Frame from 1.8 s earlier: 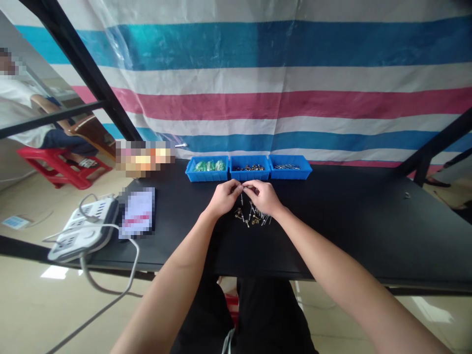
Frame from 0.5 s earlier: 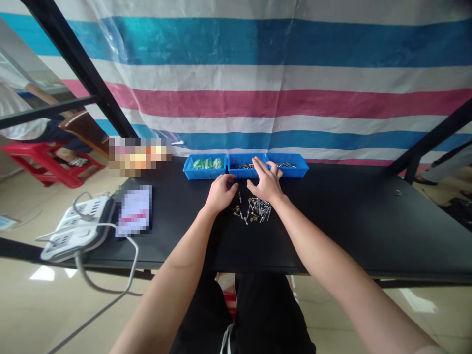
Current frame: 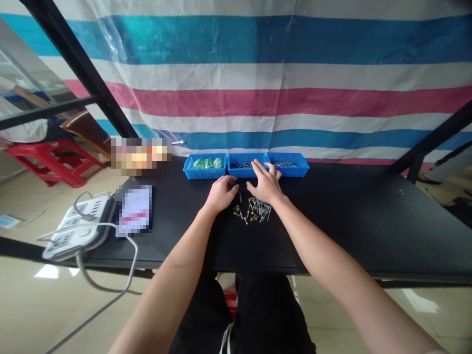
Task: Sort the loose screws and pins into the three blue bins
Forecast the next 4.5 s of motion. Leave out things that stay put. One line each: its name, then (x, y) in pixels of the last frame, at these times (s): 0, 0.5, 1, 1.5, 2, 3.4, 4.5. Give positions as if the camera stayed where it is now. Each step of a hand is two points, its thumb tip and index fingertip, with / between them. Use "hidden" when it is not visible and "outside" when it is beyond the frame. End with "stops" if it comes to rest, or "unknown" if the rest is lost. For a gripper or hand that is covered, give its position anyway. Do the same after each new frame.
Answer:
left hand: (237, 186)/(237, 181) (229, 187)/(235, 179) (232, 187)/(236, 183) (232, 187)/(237, 183) (233, 187)/(237, 184) (242, 193)/(243, 194) (238, 185)/(237, 188)
right hand: (249, 183)/(251, 163) (238, 207)/(241, 202) (249, 203)/(246, 201) (249, 204)/(246, 204) (248, 203)/(250, 204) (247, 196)/(246, 199) (244, 192)/(248, 197)

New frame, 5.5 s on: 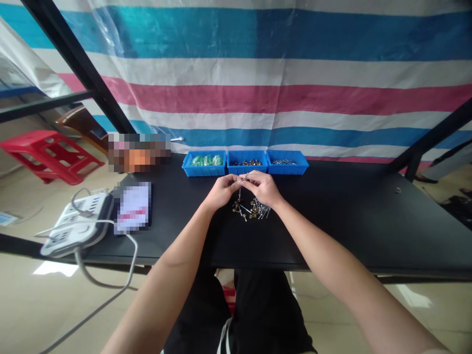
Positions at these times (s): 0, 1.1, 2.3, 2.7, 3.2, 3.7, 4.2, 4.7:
left hand: (244, 182)/(241, 185) (239, 177)/(236, 180) (230, 174)/(229, 175) (231, 175)/(230, 176) (234, 177)/(232, 179) (243, 184)/(241, 187) (241, 183)/(239, 184) (240, 183)/(237, 182)
right hand: (241, 182)/(238, 181) (240, 186)/(243, 190) (248, 189)/(246, 181) (240, 201)/(235, 192) (240, 195)/(238, 195) (242, 186)/(240, 186) (243, 184)/(242, 186) (243, 187)/(236, 180)

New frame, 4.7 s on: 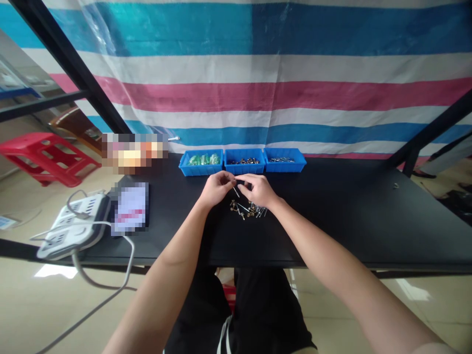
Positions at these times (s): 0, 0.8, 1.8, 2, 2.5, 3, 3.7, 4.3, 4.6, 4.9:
thin silver pin: (237, 193) (237, 193) (237, 193) (237, 193) (237, 187) (236, 181) (237, 178) (237, 179) (258, 159) (276, 155)
left hand: (238, 182)/(234, 181) (230, 177)/(227, 173) (227, 177)/(227, 174) (227, 177)/(227, 175) (230, 178)/(229, 177) (235, 182)/(235, 181) (237, 181)/(235, 185) (233, 172)/(232, 188) (230, 169)/(230, 184) (234, 176)/(230, 182)
right hand: (240, 186)/(233, 179) (247, 179)/(250, 158) (235, 196)/(234, 194) (238, 195)/(235, 196) (244, 190)/(232, 182) (240, 183)/(236, 182) (241, 178)/(240, 178) (242, 179)/(246, 187) (261, 161)/(261, 168) (276, 157)/(275, 161)

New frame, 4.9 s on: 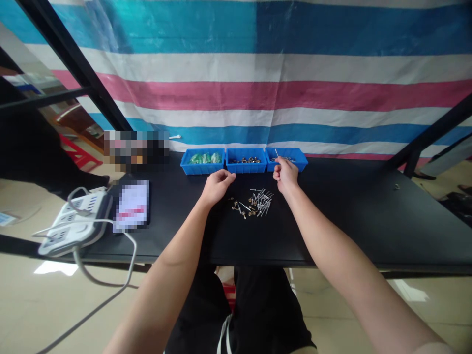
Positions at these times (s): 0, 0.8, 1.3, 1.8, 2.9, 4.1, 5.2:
small silver pin: hidden hidden hidden hidden (240, 190) (239, 177) hidden
left hand: (236, 175)/(232, 181) (231, 175)/(229, 172) (230, 175)/(229, 172) (230, 175)/(229, 176) (231, 176)/(230, 177) (240, 181)/(240, 180) (234, 178)/(233, 175)
right hand: (277, 156)/(276, 161) (248, 182)/(246, 185) (233, 196)/(229, 191) (234, 197)/(231, 199) (240, 190)/(235, 189) (241, 179)/(237, 174) (251, 177)/(254, 155)

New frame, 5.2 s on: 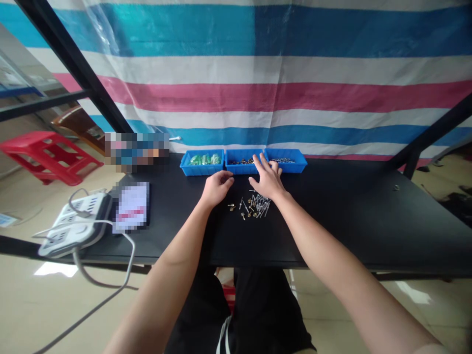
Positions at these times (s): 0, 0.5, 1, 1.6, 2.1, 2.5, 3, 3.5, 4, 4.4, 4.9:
thin silver pin: hidden hidden (237, 204) (236, 197) (239, 184) (238, 181) (244, 172) (282, 153) hidden hidden hidden
thin silver pin: hidden hidden hidden hidden hidden hidden (250, 192) (250, 192) (250, 192) (252, 192) (248, 182)
left hand: (234, 179)/(233, 176) (233, 179)/(232, 175) (233, 179)/(233, 176) (233, 180)/(233, 177) (240, 184)/(239, 185) (237, 181)/(236, 178) (233, 176)/(230, 176) (232, 176)/(230, 176) (232, 177)/(230, 176) (232, 178)/(231, 178) (237, 180)/(234, 179)
right hand: (251, 178)/(253, 156) (243, 195)/(245, 189) (237, 208)/(237, 205) (243, 197)/(236, 198) (241, 185)/(238, 183) (240, 184)/(241, 185) (249, 172)/(252, 178) (282, 154)/(282, 158) (265, 165)/(263, 167) (252, 192)/(250, 192) (248, 184)/(247, 184)

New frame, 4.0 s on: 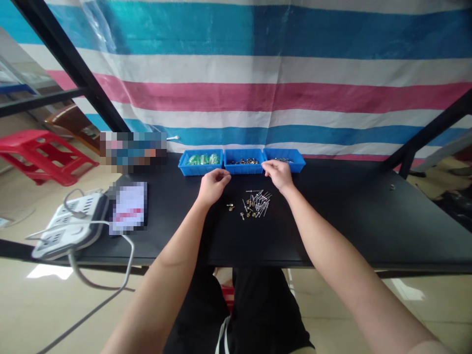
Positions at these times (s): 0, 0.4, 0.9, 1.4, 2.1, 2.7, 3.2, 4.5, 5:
thin silver pin: (249, 191) (250, 191) (247, 181) (241, 184) (240, 180) (278, 152) hidden hidden hidden
left hand: (230, 177)/(229, 176) (231, 177)/(230, 177) (235, 180)/(233, 179) (240, 186)/(239, 188) (236, 179)/(233, 184) stops
right hand: (263, 165)/(262, 167) (251, 192)/(249, 192) (247, 184)/(245, 184) (242, 185)/(240, 181) (246, 183)/(246, 185) (276, 153)/(277, 157) (263, 166)/(262, 163) (246, 198)/(246, 197) (246, 196)/(247, 198)

